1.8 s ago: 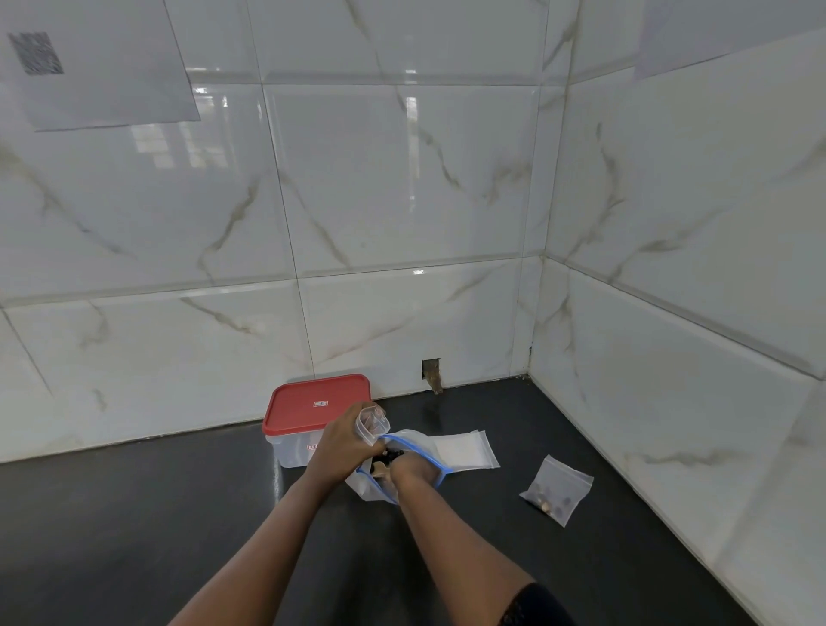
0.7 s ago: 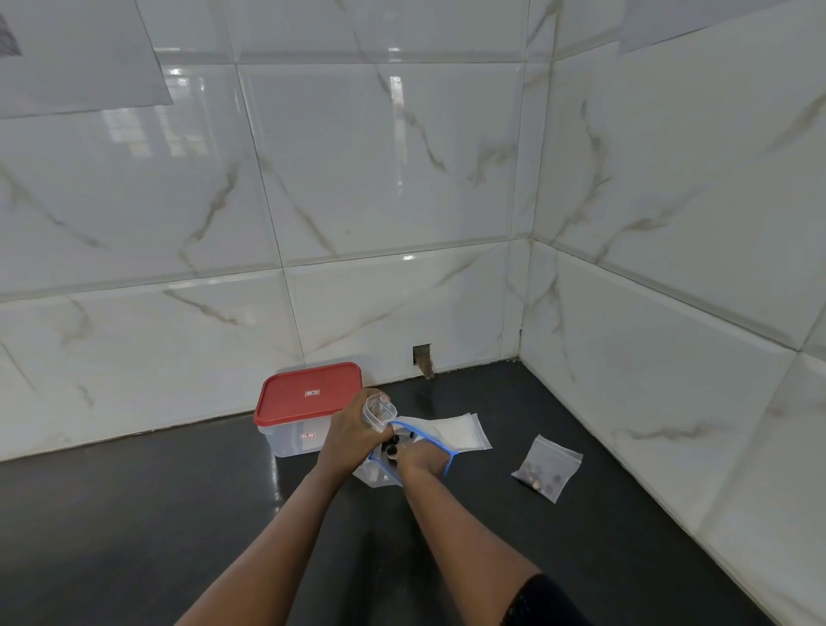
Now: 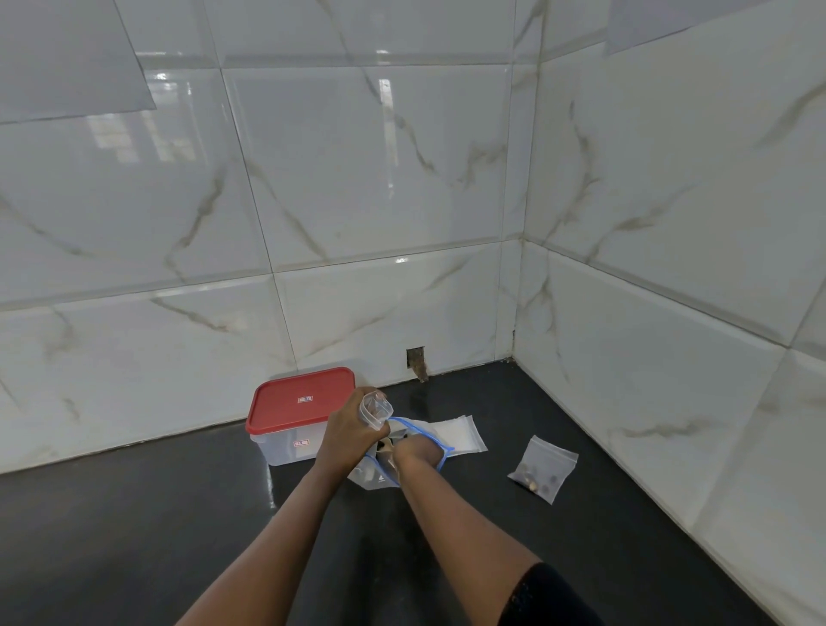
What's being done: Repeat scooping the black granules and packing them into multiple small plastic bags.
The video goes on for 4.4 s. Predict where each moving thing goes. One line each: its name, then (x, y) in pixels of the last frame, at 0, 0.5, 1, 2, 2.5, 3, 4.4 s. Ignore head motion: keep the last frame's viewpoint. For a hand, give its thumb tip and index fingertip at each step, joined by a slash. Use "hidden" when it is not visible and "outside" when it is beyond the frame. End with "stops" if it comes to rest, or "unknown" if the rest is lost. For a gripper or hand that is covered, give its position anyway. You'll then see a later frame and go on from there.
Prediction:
wooden spoon: (388, 450) hidden hidden hidden hidden (390, 446) (402, 388)
left hand: (387, 424)/(379, 395) (394, 425)/(385, 395) (398, 417)/(386, 391) (392, 407)/(383, 383) (392, 410)/(383, 386) (389, 422)/(378, 397) (399, 417)/(378, 387)
right hand: (415, 444)/(411, 446) (427, 440)/(433, 438) (411, 429)/(419, 432) (400, 424)/(411, 426) unknown

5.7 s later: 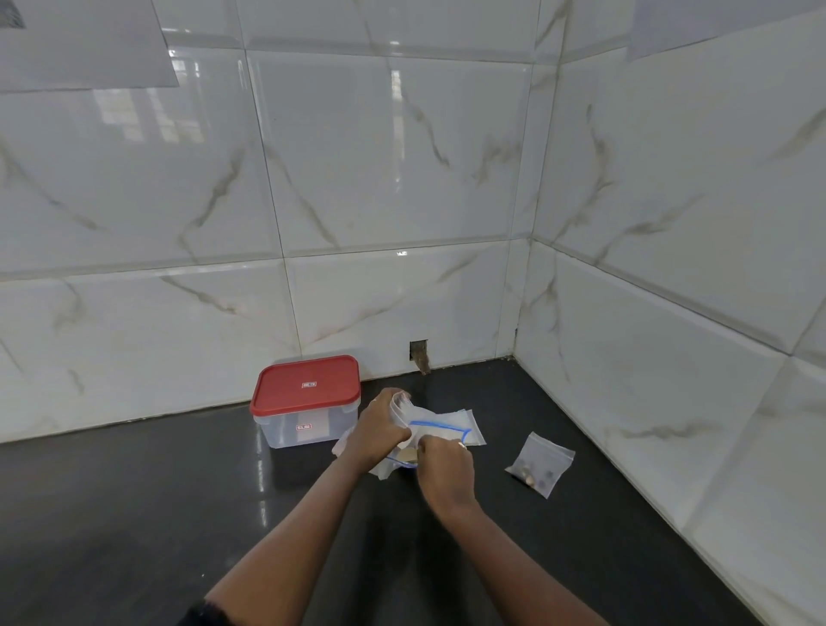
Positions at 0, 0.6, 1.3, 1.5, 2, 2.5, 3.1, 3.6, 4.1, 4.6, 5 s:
large clear bag with blue zipper: (410, 439) (406, 456) stops
wooden spoon: (408, 456) (438, 476) stops
small clear zip bag: (401, 412) (459, 405) (513, 436) (521, 433) (528, 438) (534, 444) (541, 452) (535, 483) (542, 467) stops
left hand: (415, 429)/(404, 394) (448, 357)/(453, 357) (485, 403)/(497, 410) (500, 400)/(509, 411) (519, 414)/(523, 418) (536, 427)/(540, 424) (530, 423)/(533, 421) (516, 438)/(521, 449) (521, 431)/(520, 440) (479, 407)/(475, 390) (452, 421)/(447, 412)
right hand: (423, 443)/(420, 444) (465, 388)/(464, 387) (533, 424)/(527, 423) (541, 421)/(535, 419) (542, 422)/(534, 419) (548, 428)/(541, 423) (575, 446)/(568, 445) (556, 473)/(554, 476) (559, 451)/(560, 454) (504, 423)/(502, 425) (489, 430)/(490, 426)

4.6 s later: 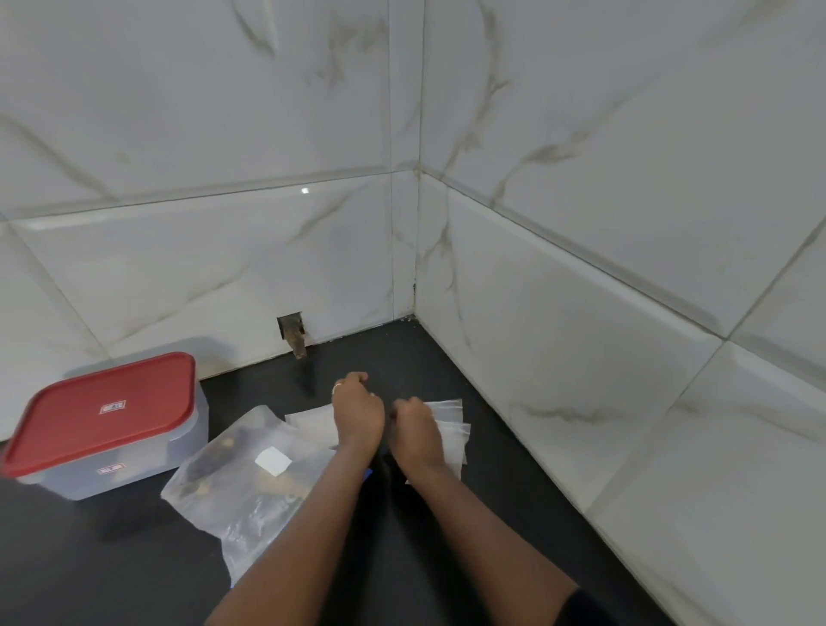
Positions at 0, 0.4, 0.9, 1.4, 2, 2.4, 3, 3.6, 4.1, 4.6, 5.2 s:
large clear bag with blue zipper: (252, 488) (252, 488) (252, 488) (252, 488) (252, 488) (252, 488) (252, 488) (252, 488) (252, 488) (236, 508) (233, 502)
small clear zip bag: hidden (345, 416) (356, 402) (336, 401) (301, 438) (320, 453) (332, 421) (326, 426) (325, 431) (312, 476) (264, 456)
left hand: (364, 397)/(361, 374) (332, 420)/(328, 405) (365, 370)/(370, 390) (335, 349)/(342, 372) (311, 382)/(299, 417) (326, 425)/(312, 416) (352, 459)/(353, 392) (355, 460)/(342, 402) (355, 467)/(338, 406) (331, 512)/(321, 440) (282, 471)/(265, 420)
right hand: (395, 413)/(394, 414) (379, 422)/(381, 414) (363, 399)/(371, 407) (344, 362)/(351, 353) (320, 399)/(315, 389) (341, 425)/(317, 415) (342, 413)/(341, 399) (339, 415)/(332, 395) (329, 430)/(335, 400) (364, 473)/(374, 465) (278, 507)/(277, 482)

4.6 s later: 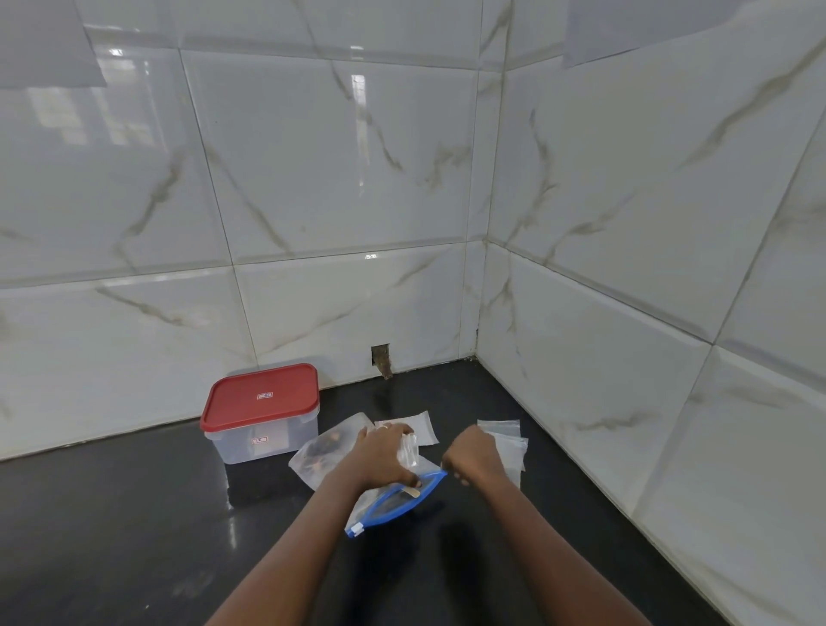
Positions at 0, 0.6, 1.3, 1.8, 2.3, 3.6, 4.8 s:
large clear bag with blue zipper: (355, 467) (353, 461) (353, 421) (360, 390) (371, 419) (372, 445) (358, 438)
wooden spoon: (405, 489) hidden hidden hidden hidden (371, 457) (348, 449)
small clear zip bag: (408, 452) (378, 428) (336, 384) (338, 369) (349, 408) (357, 410) (338, 405)
left hand: (423, 478)/(413, 428) (392, 439)/(379, 403) (331, 409)/(336, 366) (340, 386)/(339, 346) (356, 415)/(348, 395) (366, 427)/(361, 400) (356, 419)/(346, 390)
right hand: (445, 457)/(452, 454) (384, 470)/(381, 455) (393, 407)/(389, 401) (382, 377)/(383, 377) (375, 429)/(375, 430) (388, 444)/(389, 444) (361, 422)/(362, 428)

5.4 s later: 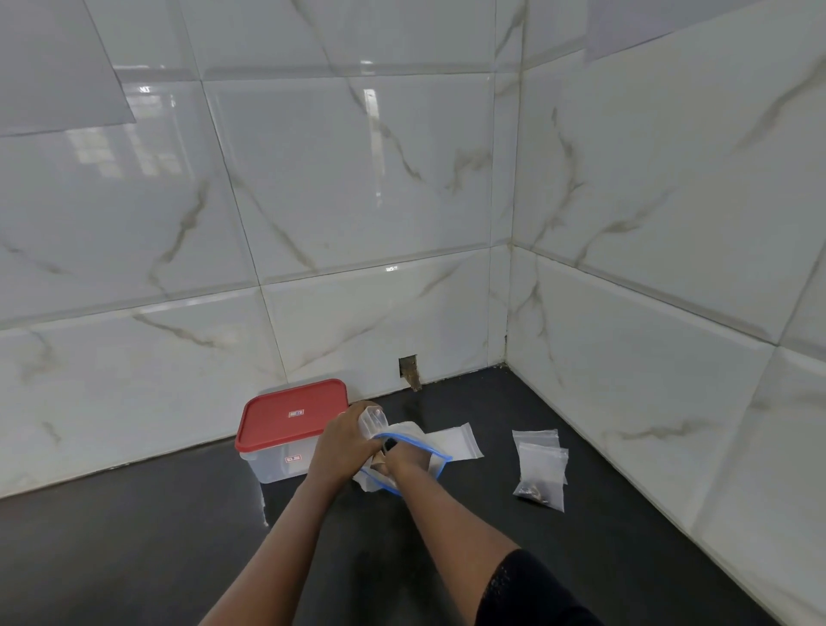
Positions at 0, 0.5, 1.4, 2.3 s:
large clear bag with blue zipper: (398, 456) (396, 448) (420, 456) (416, 446)
wooden spoon: (382, 462) (400, 456) (422, 407) (431, 435)
small clear zip bag: (373, 422) (380, 404) (388, 420) (390, 409)
left hand: (389, 434)/(377, 406) (389, 424)/(383, 386) (414, 438)/(392, 400) (409, 421)/(393, 395)
right hand: (391, 446)/(391, 446) (425, 438)/(428, 430) (443, 394)/(441, 391) (447, 419)/(444, 408)

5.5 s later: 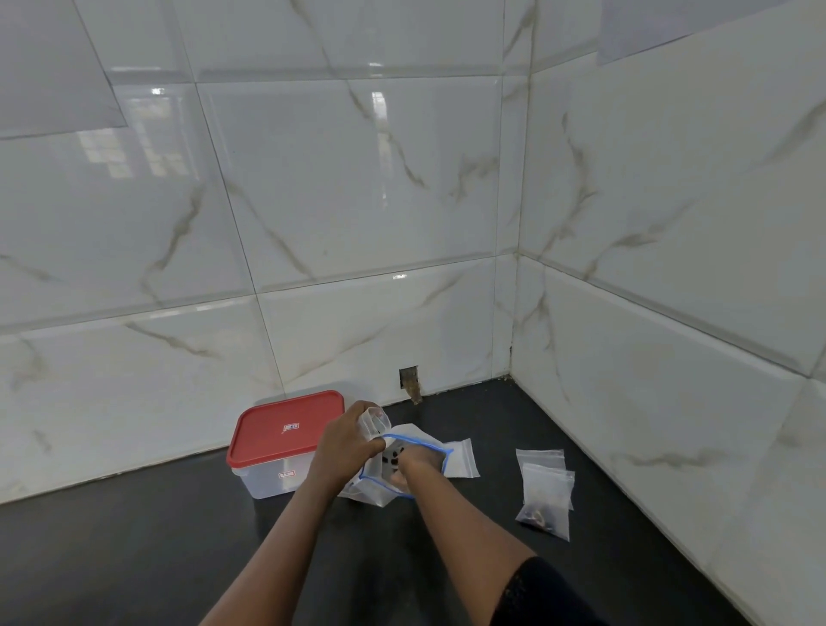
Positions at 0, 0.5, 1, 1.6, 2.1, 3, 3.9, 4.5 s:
large clear bag with blue zipper: (394, 465) (398, 457) (403, 457) (412, 456) (419, 464) (397, 448) (395, 441) (406, 477)
wooden spoon: (395, 478) hidden hidden (428, 457) (442, 424) (433, 413) (389, 437) hidden
small clear zip bag: (374, 423) (380, 416) (386, 418) (394, 412) (391, 423) (352, 419) (363, 428) (366, 445)
left hand: (384, 440)/(379, 408) (390, 429)/(384, 401) (397, 429)/(388, 401) (406, 428)/(393, 398) (414, 440)/(390, 408) (379, 423)/(354, 403) (383, 446)/(365, 412) (388, 458)/(357, 425)
right hand: (400, 450)/(404, 451) (404, 441)/(411, 446) (402, 452)/(403, 454) (446, 451)/(443, 447) (487, 420)/(464, 423) (468, 408)/(449, 408) (391, 434)/(391, 429) (391, 489)/(381, 479)

